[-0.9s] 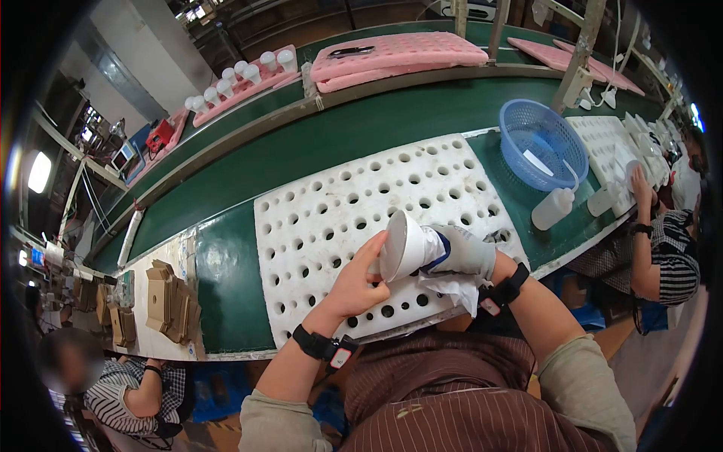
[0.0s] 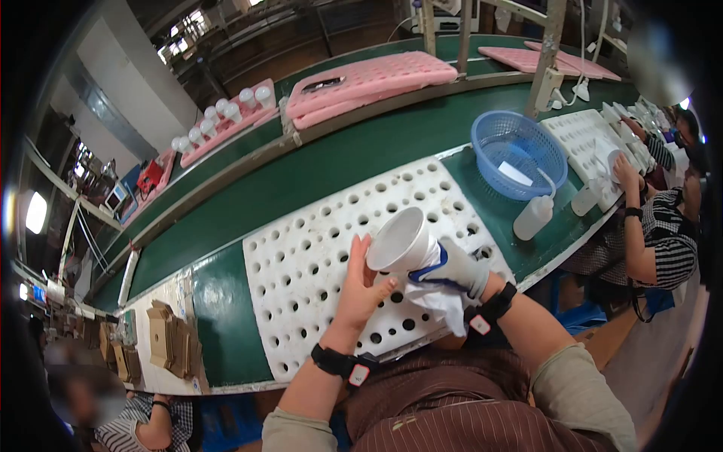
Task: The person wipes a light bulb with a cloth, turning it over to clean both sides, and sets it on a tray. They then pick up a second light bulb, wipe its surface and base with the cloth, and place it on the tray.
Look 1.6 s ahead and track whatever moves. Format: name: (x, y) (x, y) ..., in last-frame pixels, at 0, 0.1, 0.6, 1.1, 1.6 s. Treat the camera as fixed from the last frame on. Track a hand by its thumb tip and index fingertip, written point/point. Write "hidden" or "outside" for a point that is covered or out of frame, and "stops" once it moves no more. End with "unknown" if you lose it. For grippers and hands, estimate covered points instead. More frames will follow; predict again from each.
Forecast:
white cone-shaped light bulb: (404, 243) (393, 259) (398, 276) (391, 287) (383, 298)
white wiping cloth: (437, 302) (430, 324) (385, 321) (392, 330) (439, 258)
left hand: (400, 280)/(367, 237) (418, 284)/(408, 259) (394, 307)/(390, 289) (402, 326)/(403, 309) (389, 325)/(392, 309)
right hand: (413, 282)/(407, 259) (404, 299)/(397, 271) (393, 320)/(363, 294) (401, 332)/(363, 301) (435, 254)/(424, 232)

